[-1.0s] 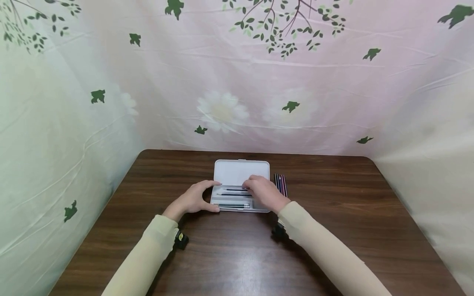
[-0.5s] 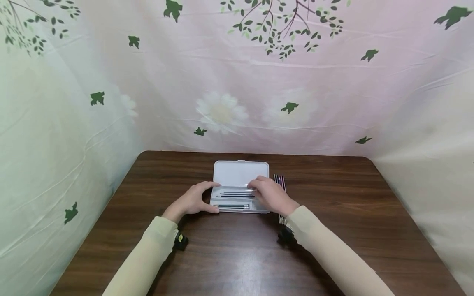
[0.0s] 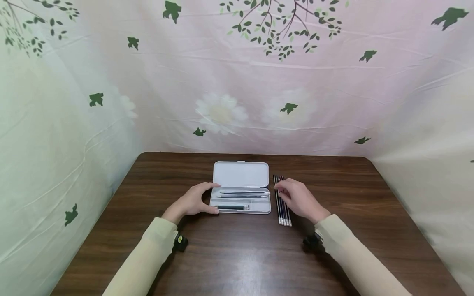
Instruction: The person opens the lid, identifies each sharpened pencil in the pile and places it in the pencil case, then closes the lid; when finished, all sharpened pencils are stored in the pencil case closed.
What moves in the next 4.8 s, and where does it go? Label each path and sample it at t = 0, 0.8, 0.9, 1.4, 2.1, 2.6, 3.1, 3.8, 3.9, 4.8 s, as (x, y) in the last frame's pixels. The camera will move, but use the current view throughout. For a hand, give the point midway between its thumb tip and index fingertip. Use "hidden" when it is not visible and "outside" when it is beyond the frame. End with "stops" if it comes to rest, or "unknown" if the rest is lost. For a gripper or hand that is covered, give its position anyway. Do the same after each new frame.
dark blue striped pencil: (281, 201) (281, 201) (281, 201) (282, 202) (283, 203) (284, 198) (285, 192) (259, 189) (248, 187) (241, 190)
right hand: (281, 192) (284, 199) (283, 199) (285, 200) (285, 200) (288, 198) (288, 194) (264, 192) (261, 192) (245, 193)

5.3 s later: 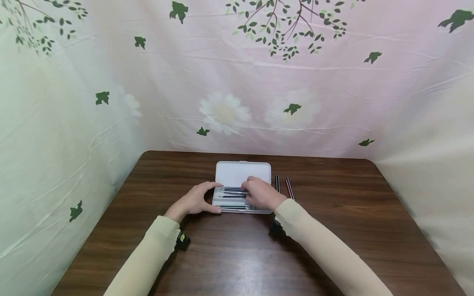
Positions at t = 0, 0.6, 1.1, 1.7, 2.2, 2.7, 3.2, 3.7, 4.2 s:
right hand: (248, 195) (251, 190) (250, 189) (265, 179) (273, 174) (276, 174) (272, 188) (272, 195) (271, 200)

